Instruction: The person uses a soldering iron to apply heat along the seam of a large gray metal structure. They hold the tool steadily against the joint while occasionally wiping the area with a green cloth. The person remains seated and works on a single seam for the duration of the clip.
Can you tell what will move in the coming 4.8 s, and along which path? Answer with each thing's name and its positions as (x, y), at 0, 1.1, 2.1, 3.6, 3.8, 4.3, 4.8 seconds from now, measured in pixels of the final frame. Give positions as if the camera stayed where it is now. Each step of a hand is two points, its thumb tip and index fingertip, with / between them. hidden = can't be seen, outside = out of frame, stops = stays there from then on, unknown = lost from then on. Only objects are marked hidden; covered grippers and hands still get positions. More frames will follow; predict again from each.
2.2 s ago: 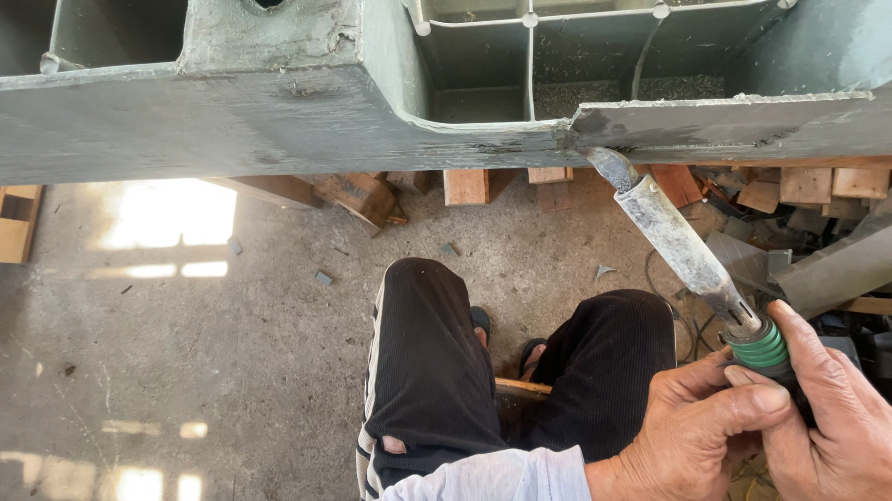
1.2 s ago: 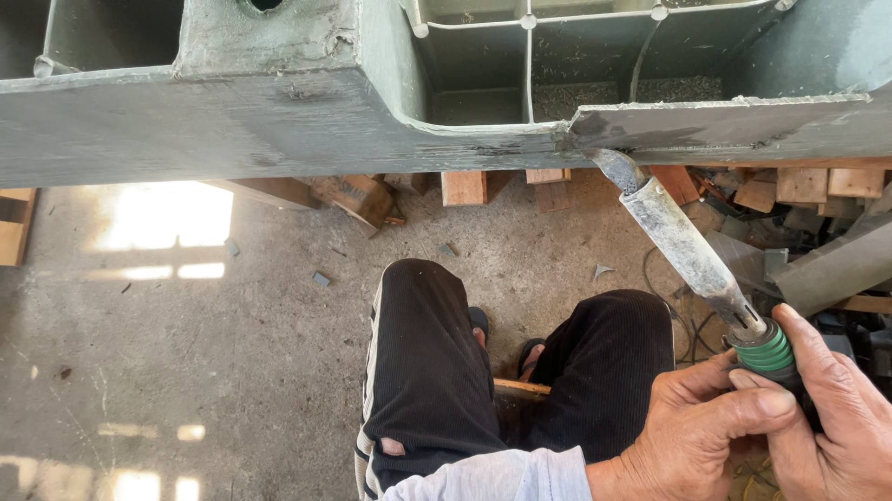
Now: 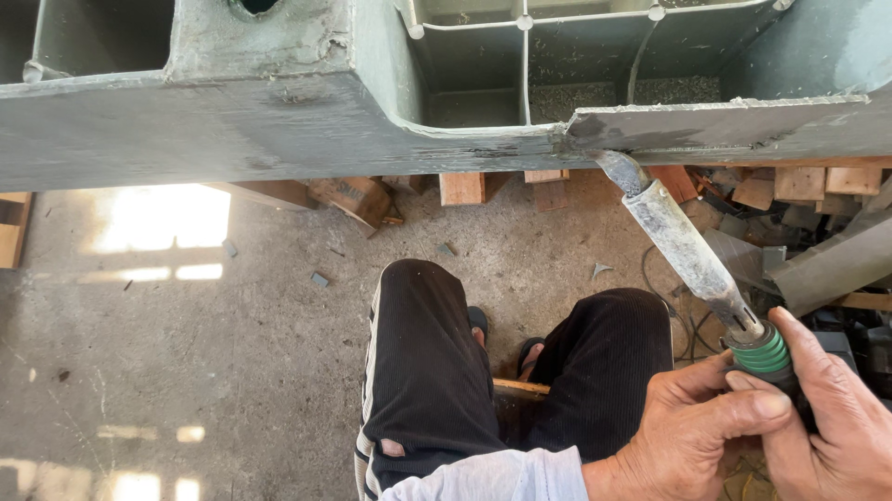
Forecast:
soldering iron with green handle: (716, 289) (688, 292) (669, 299) (691, 293) (693, 292) (695, 295) (663, 298)
left hand: (769, 398)/(775, 370) (732, 387)/(735, 363) (709, 388)/(716, 352) (717, 386)/(727, 367) (719, 387)/(730, 368) (724, 386)/(734, 368) (695, 382)/(704, 357)
right hand: (743, 376)/(781, 313) (717, 371)/(743, 308) (690, 362)/(718, 306) (702, 368)/(738, 311) (708, 368)/(741, 311) (711, 369)/(744, 313) (682, 361)/(709, 309)

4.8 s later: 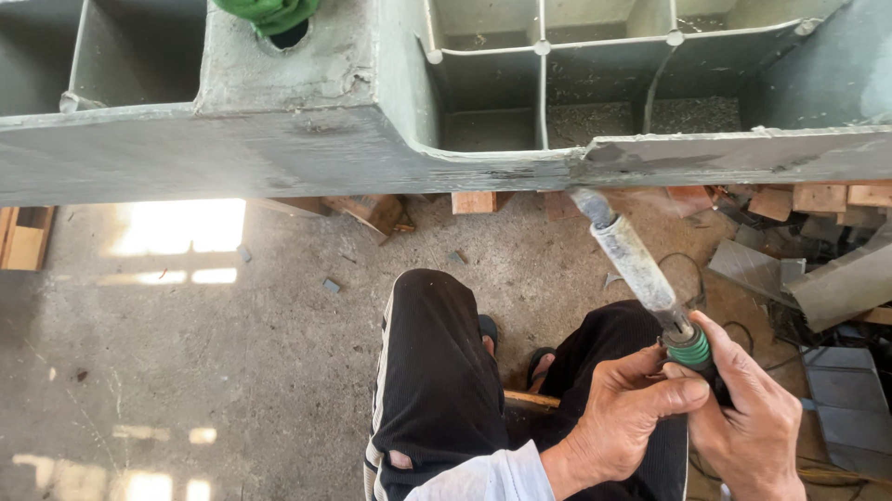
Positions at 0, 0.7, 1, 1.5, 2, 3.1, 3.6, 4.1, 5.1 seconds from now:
soldering iron with green handle: (659, 302) (674, 301) (674, 295) (665, 289) (627, 294) (617, 275) (596, 283) (628, 278) (608, 283)
left hand: (692, 387)/(701, 361) (701, 383)/(709, 354) (701, 381)/(709, 349) (686, 370)/(693, 335) (658, 369)/(665, 339) (629, 351)/(635, 310) (616, 354)/(615, 311) (632, 347)/(628, 298) (623, 357)/(622, 316)
right hand: (679, 365)/(705, 313) (688, 356)/(718, 309) (683, 354)/(714, 307) (666, 344)/(697, 297) (639, 346)/(661, 299) (613, 329)/(640, 286) (595, 334)/(611, 290) (606, 324)/(631, 278) (605, 339)/(621, 299)

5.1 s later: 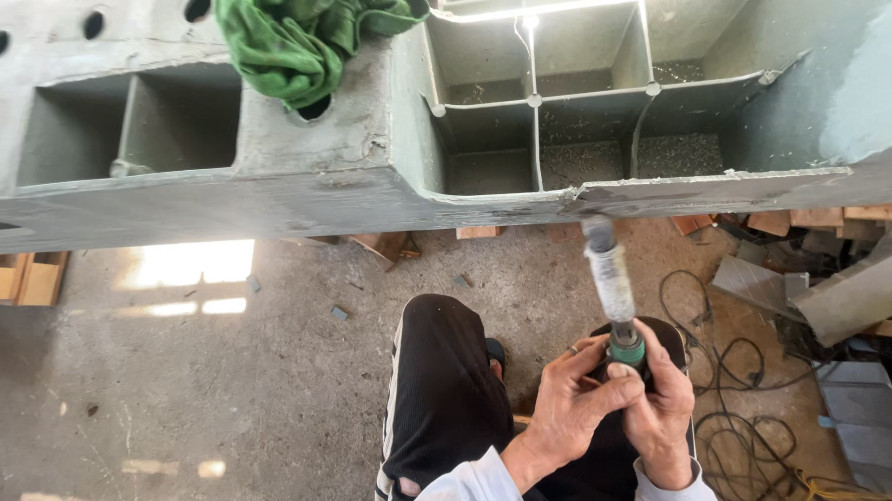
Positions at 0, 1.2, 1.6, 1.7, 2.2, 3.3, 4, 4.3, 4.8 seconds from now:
soldering iron with green handle: (619, 312) hidden hidden hidden (738, 389) (764, 391) (716, 339) (730, 346) (738, 324)
green cloth: (297, 45) hidden hidden (559, 218) (635, 240) hidden hidden hidden hidden
left hand: (635, 387)/(633, 344) (540, 152)/(538, 123) unknown

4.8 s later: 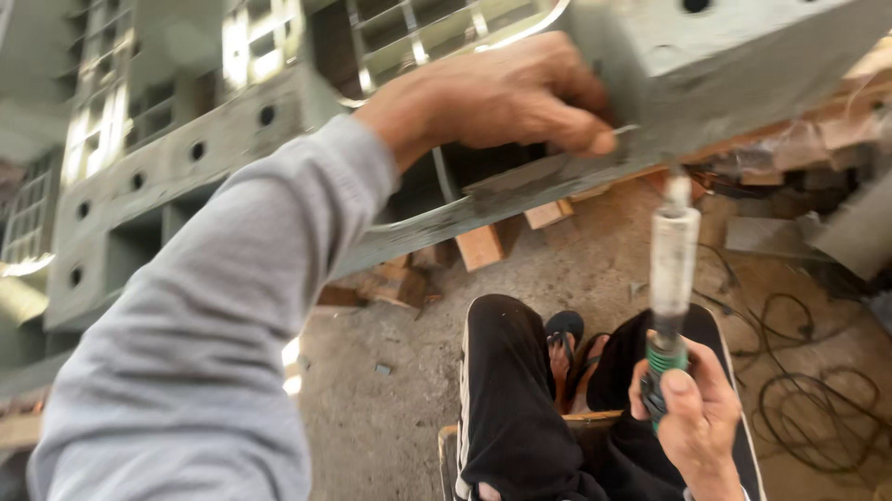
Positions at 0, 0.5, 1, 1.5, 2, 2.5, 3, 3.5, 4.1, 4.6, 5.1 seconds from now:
soldering iron with green handle: (668, 315) (648, 303) (642, 305) (645, 307) (651, 291) (639, 303) (636, 305) (636, 306) (633, 308) (641, 317) (636, 317)
left hand: (608, 148)/(599, 134) (589, 154)/(594, 127) (593, 158)/(593, 132) (594, 170)/(591, 152) (612, 164)/(596, 143) (589, 161)/(595, 121) (574, 162)/(580, 137) (575, 164)/(571, 153) (570, 170)/(566, 156) stops
right hand: (676, 375)/(662, 341) (660, 359)/(653, 331) (657, 358)/(647, 328) (652, 358)/(643, 327) (651, 350)/(639, 315) (643, 360)/(631, 328) (638, 361)/(635, 327) (636, 362)/(635, 326) (636, 361)/(633, 327) (651, 368)/(642, 337) (646, 367)/(639, 335)

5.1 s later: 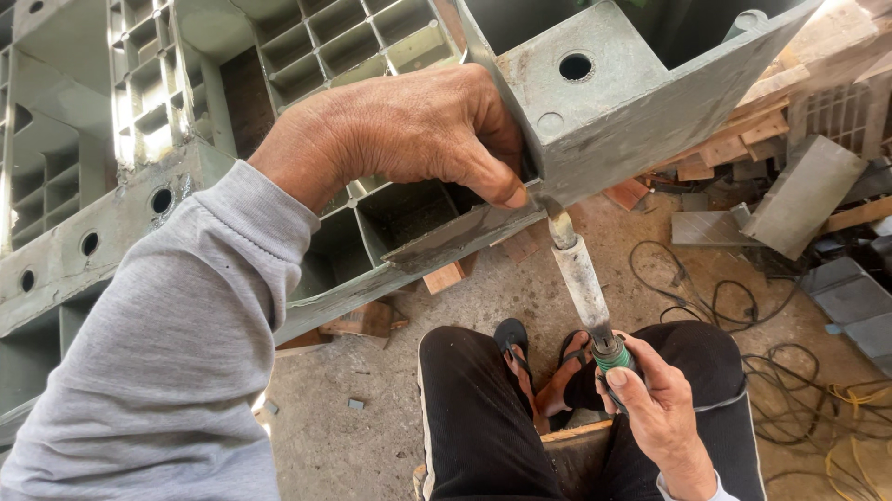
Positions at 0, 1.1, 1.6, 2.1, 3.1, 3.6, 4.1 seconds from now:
soldering iron with green handle: (596, 321) (605, 316) (587, 308) (587, 301) (605, 318) (602, 311) (604, 308)
left hand: (503, 210)/(498, 185) (512, 200)/(506, 188) (507, 199)/(508, 175) (513, 203)/(515, 183) (502, 200)/(503, 174) (500, 202)/(495, 182) (517, 201)/(518, 187)
right hand: (613, 371)/(603, 338) (617, 371)/(608, 340) (602, 360)/(595, 329) (595, 345)/(588, 324) (613, 361)/(608, 341) (610, 357)/(604, 337) (608, 354)/(598, 328)

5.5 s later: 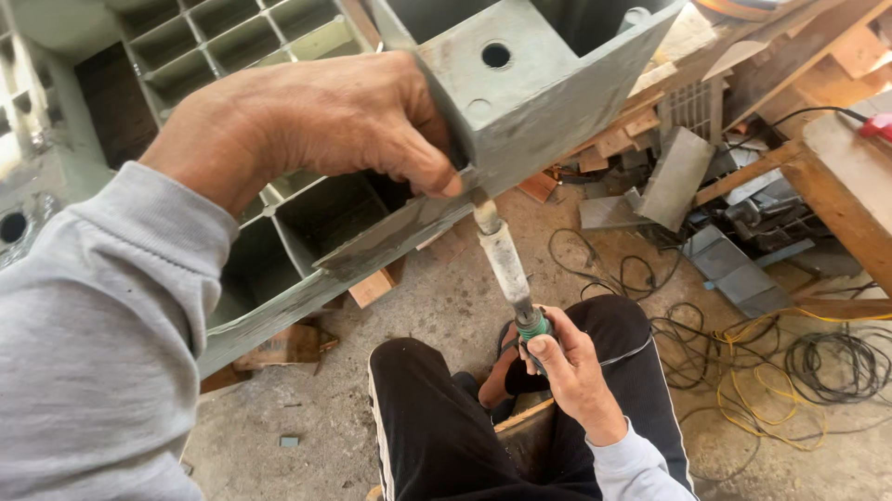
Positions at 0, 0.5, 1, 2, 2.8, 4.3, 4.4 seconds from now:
soldering iron with green handle: (517, 295) (526, 291) (524, 290) (538, 305) (525, 300) (526, 348) (525, 351)
left hand: (436, 195)/(430, 180) (436, 193)/(434, 180) (432, 200)/(431, 176) (430, 195)/(427, 168) (432, 199)/(430, 172) (430, 218)/(417, 210) (428, 219)/(414, 213)
right hand: (532, 338)/(521, 319) (537, 336)/(524, 318) (536, 335)/(523, 317) (545, 349)/(541, 335) (534, 344)/(528, 334) (544, 402)/(527, 407) (543, 404)/(526, 412)

